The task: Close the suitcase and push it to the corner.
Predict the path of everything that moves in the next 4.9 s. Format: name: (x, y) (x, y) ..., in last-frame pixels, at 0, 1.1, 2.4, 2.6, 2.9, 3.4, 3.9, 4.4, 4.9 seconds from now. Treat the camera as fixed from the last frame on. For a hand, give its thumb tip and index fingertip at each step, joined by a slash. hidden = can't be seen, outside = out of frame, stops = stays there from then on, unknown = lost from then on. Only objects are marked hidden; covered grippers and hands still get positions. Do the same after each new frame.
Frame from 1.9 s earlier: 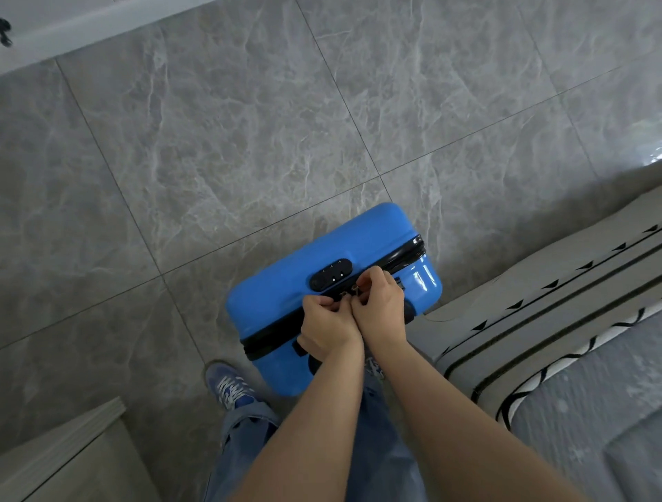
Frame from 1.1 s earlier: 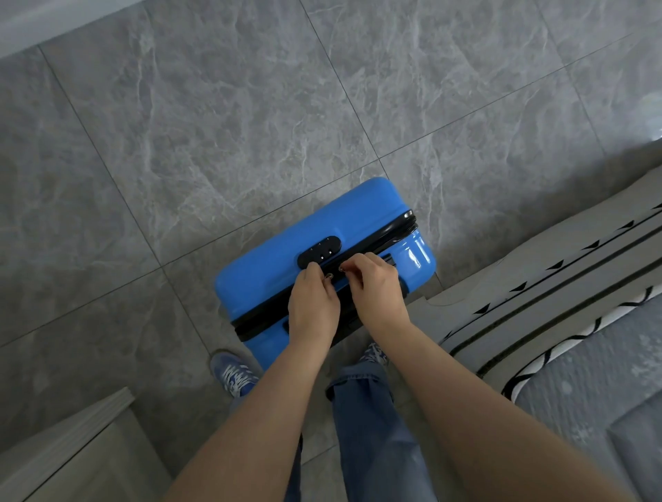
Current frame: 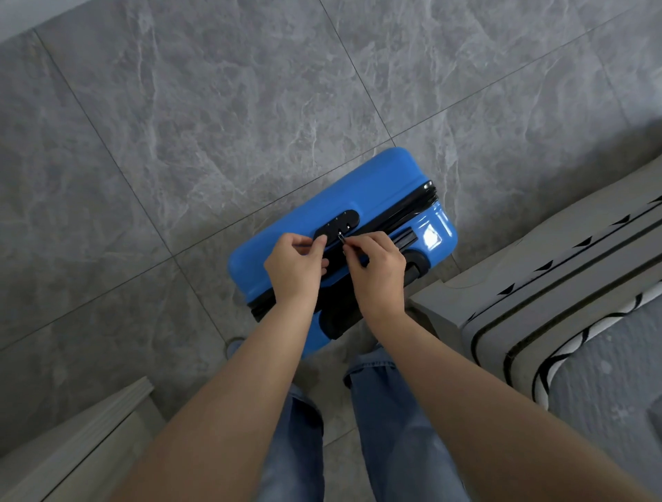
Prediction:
blue hard-shell suitcase: (341, 246) (338, 248) (345, 252) (345, 252) (345, 252) (348, 256) (356, 265) (341, 329) (252, 489)
left hand: (320, 235)/(311, 241) (320, 237)/(312, 243) (324, 240)/(317, 246) (324, 241)/(318, 247) (323, 241)/(316, 247) (324, 245)/(316, 248) (365, 308)/(352, 282) (355, 358)/(337, 351) outside
right hand: (348, 248)/(346, 240) (348, 242)/(345, 240) (363, 241)/(362, 241) (362, 243)/(361, 243) (361, 242)/(360, 241) (389, 241)/(385, 224) (405, 260)/(412, 210) (386, 316)/(383, 260) (290, 456)/(264, 418)

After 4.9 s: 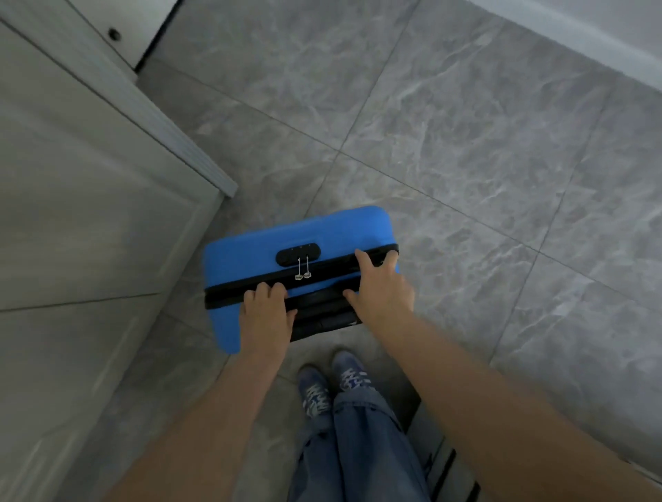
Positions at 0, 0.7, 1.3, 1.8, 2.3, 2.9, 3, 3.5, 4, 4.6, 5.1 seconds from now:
blue hard-shell suitcase: (301, 277) (132, 420) outside outside outside outside outside outside outside outside outside
left hand: (293, 311)/(283, 299) (131, 451)/(115, 444) outside outside outside outside outside outside outside outside outside
right hand: (350, 287)/(363, 251) (197, 397)/(173, 364) outside outside outside outside outside outside outside outside outside

